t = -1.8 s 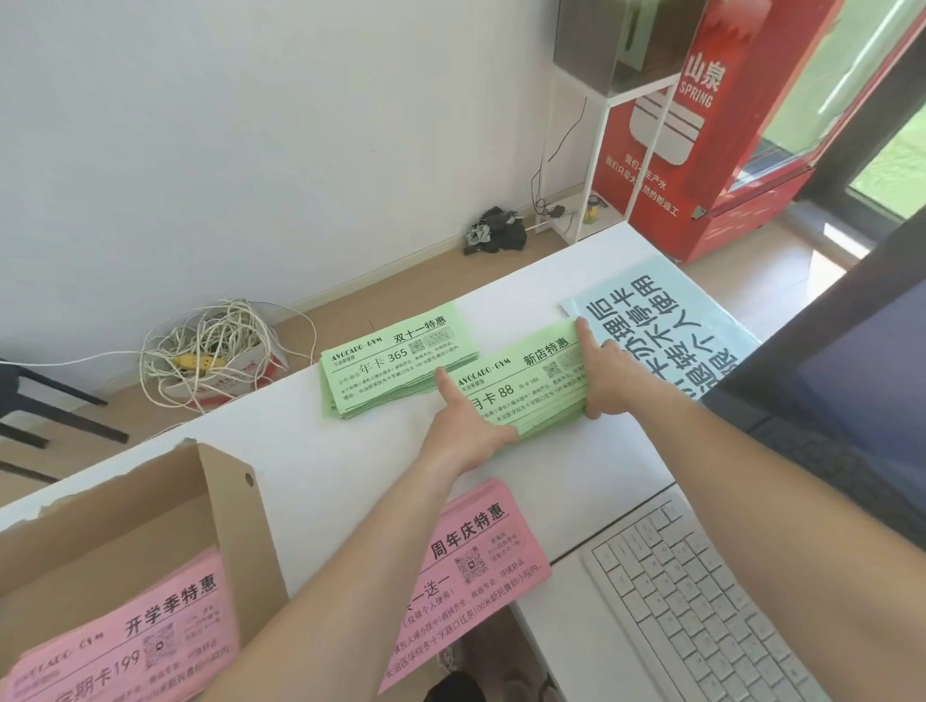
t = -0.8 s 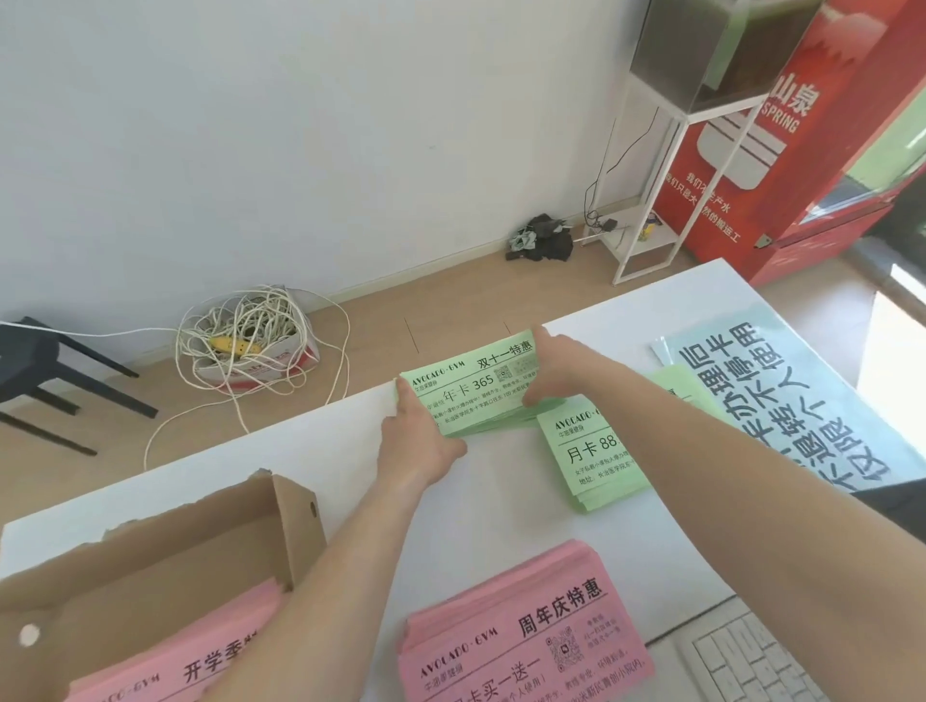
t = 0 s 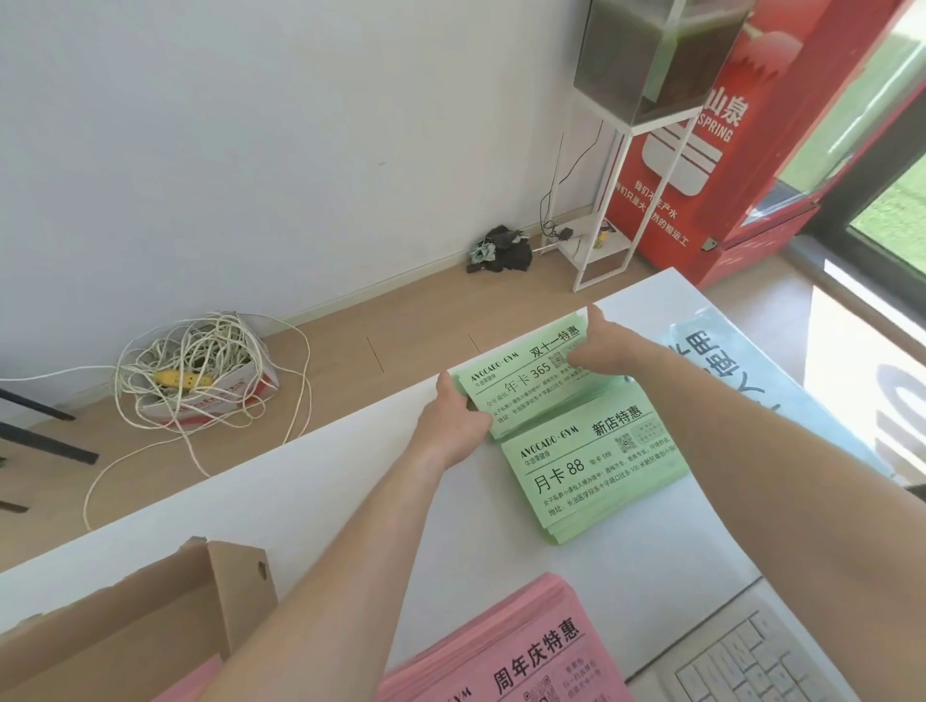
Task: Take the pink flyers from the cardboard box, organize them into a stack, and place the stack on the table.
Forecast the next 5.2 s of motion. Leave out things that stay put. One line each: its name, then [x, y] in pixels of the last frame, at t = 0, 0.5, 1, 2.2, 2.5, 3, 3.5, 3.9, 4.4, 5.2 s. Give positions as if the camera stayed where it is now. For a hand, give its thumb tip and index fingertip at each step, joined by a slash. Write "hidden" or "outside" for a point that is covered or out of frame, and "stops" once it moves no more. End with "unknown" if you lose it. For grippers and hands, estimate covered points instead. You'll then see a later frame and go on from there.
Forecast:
pink anniversary flyer stack: [514, 663] [514, 663] [505, 668] [399, 500] [379, 448] [368, 462] stops
pink 199 back-to-school flyer stack: [195, 683] [195, 683] [195, 683] [195, 683] [195, 683] [195, 683] outside outside outside outside
left hand: [478, 418]/[459, 385] [473, 614]/[445, 546] outside/[471, 671] [374, 573]/[366, 471] [355, 512]/[348, 418] [324, 578]/[244, 448] outside outside outside outside
right hand: [574, 355]/[593, 311] [565, 506]/[562, 444] outside/[567, 603] [468, 531]/[397, 450] [447, 470]/[378, 400] [356, 555]/[325, 402] outside outside outside outside

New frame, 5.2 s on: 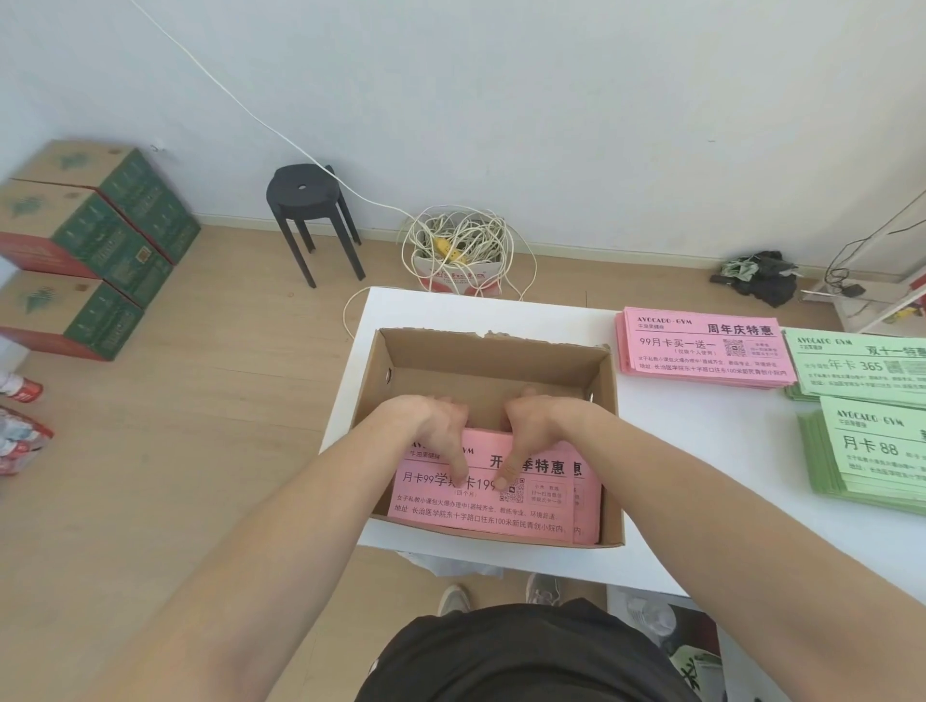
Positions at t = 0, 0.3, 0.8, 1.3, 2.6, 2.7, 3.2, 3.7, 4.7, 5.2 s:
pink 199 back-to-school flyer stack: [495, 486] [495, 488] [495, 489] [494, 486] [827, 492] [818, 497] [832, 514] [835, 519] [805, 511] [824, 518]
left hand: [464, 487]/[459, 435] [463, 486]/[462, 426] [462, 489]/[464, 422] [459, 489]/[453, 440] [758, 479]/[764, 421] [745, 489]/[751, 438] [731, 501]/[741, 447] [711, 500]/[728, 440] [700, 504]/[703, 432] [728, 484]/[720, 436]
right hand: [499, 490]/[517, 447] [497, 491]/[519, 456] [497, 494]/[516, 458] [517, 502]/[507, 454] [818, 519]/[835, 465] [808, 524]/[820, 476] [829, 552]/[836, 495] [830, 564]/[862, 516] [778, 547]/[819, 504] [814, 545]/[841, 496]

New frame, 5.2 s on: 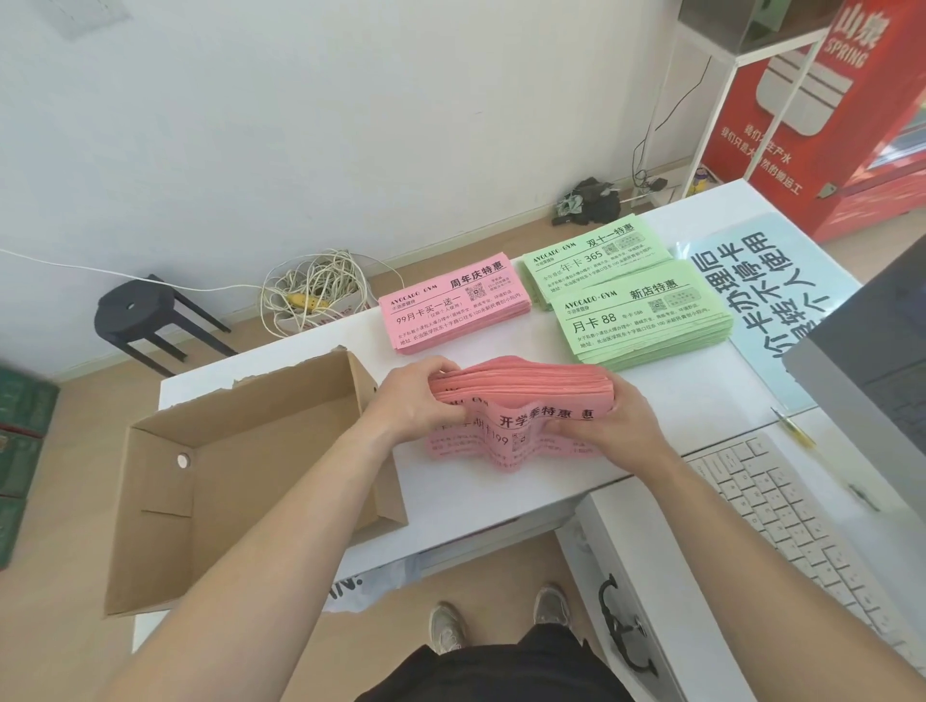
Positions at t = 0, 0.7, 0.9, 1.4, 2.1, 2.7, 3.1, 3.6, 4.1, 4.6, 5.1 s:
pink 199 back-to-school flyer stack: [518, 410] [541, 411] [545, 413] [554, 434] [561, 433] [545, 426] [468, 386] [463, 378] [468, 376] stops
left hand: [472, 415]/[462, 376] [482, 449]/[457, 383] [503, 456]/[465, 380] [514, 467]/[444, 374] [512, 468]/[483, 413] [498, 447]/[473, 412] [432, 399]/[420, 401] [431, 383]/[401, 401] [448, 397]/[437, 378] [442, 329]/[433, 313] [458, 289]/[456, 284]
right hand: [547, 431]/[562, 380] [589, 448]/[599, 391] [593, 458]/[601, 401] [608, 474]/[604, 420] [618, 465]/[616, 394] [597, 435]/[597, 388] [504, 369]/[506, 361] [493, 351]/[501, 316] [492, 381]/[493, 358] [512, 320]/[519, 289] [484, 291]/[508, 284]

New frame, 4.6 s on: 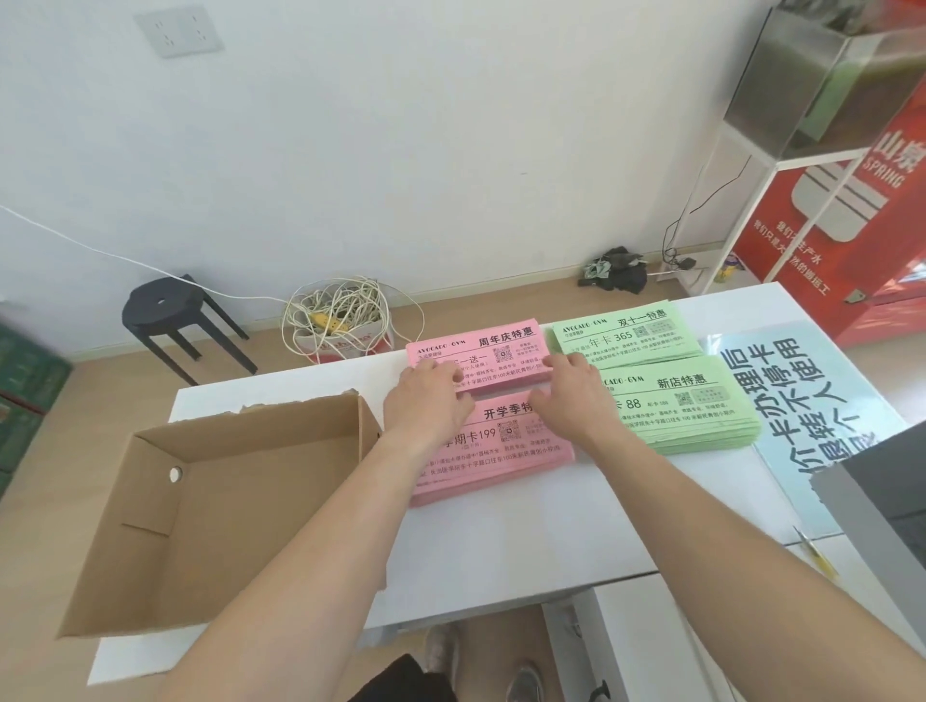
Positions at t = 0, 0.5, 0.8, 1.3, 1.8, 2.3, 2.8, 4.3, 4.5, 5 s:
left hand: [466, 390]/[459, 371] [487, 350]/[484, 342] [483, 353]/[486, 343] [486, 337]/[478, 336] [497, 309]/[473, 325] [489, 334]/[466, 333] [486, 337]/[461, 335] [479, 336]/[463, 334] [482, 335]/[470, 333] [466, 335]/[467, 335]
right hand: [537, 391]/[548, 360] [511, 355]/[536, 350] [500, 343]/[530, 348] [514, 293]/[506, 335] [491, 342]/[479, 325] [512, 348]/[492, 331] [571, 339]/[555, 334] [559, 338]/[552, 345] [557, 340]/[550, 347] [551, 345]/[543, 353]

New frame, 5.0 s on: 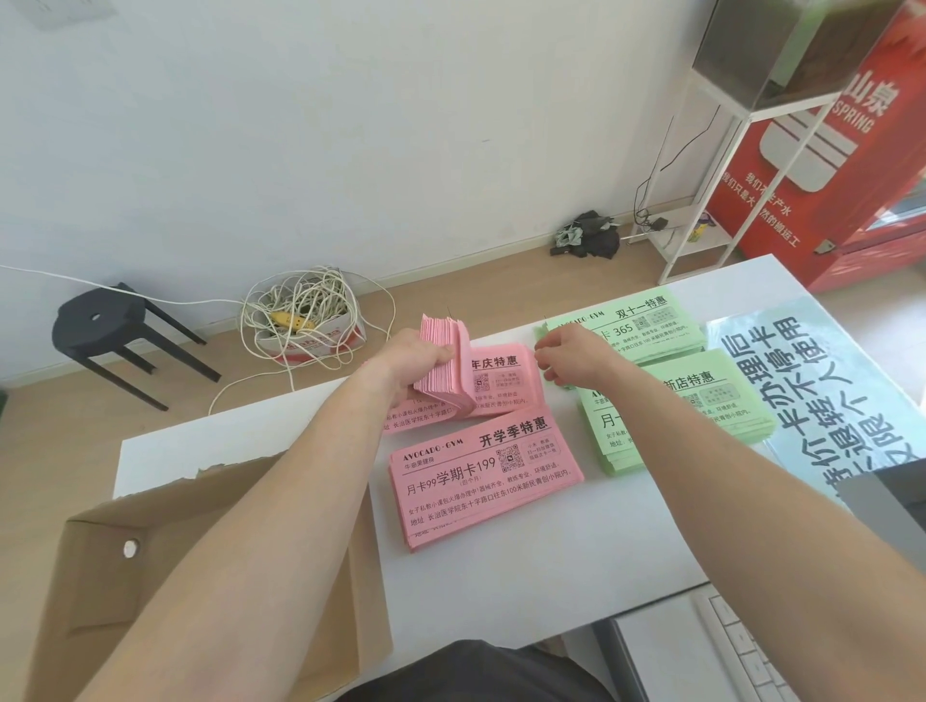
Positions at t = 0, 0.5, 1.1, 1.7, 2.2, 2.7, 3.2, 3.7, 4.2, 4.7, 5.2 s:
left hand: [452, 356]/[451, 353] [444, 355]/[451, 357] [451, 357]/[455, 353] [445, 354]/[459, 349] [440, 360]/[466, 353] [443, 364]/[474, 357] [441, 372]/[472, 364] [437, 336]/[435, 339] [416, 381]/[359, 363] [423, 373]/[377, 369] [432, 384]/[369, 352]
right hand: [548, 357]/[538, 365] [544, 358]/[533, 365] [545, 358]/[535, 368] [544, 359]/[536, 366] [544, 360]/[536, 369] [544, 360]/[534, 365] [549, 361]/[539, 370] [526, 344]/[525, 327] [482, 369]/[523, 335] [477, 356]/[541, 330] [486, 376]/[530, 311]

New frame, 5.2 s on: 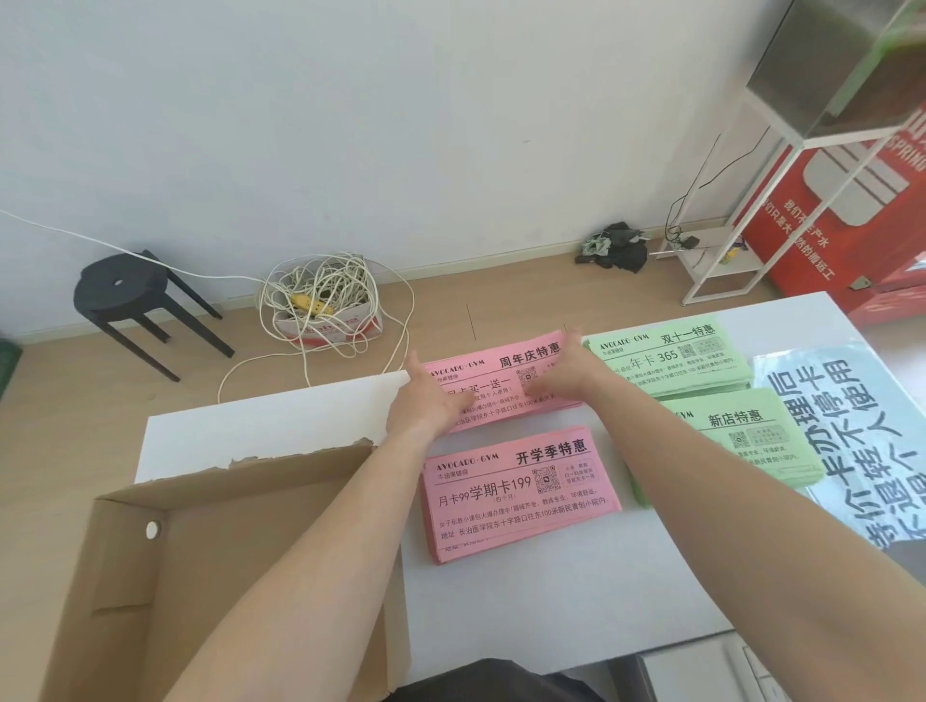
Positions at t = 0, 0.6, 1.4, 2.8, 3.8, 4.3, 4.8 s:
pink 199 back-to-school flyer stack: [519, 491] [522, 486] [523, 495] [509, 497] [497, 495] [490, 494] [488, 494]
left hand: [470, 394]/[407, 354] [534, 474]/[529, 463] [530, 519]/[520, 479] [574, 509]/[516, 465] [529, 498]/[489, 463] [526, 504]/[491, 463] [516, 502]/[493, 465]
right hand: [526, 392]/[575, 328] [580, 454]/[583, 414] [550, 470]/[587, 470] [608, 439]/[569, 450] [601, 519]/[594, 509] [597, 523]/[593, 509] [593, 520]/[592, 504]

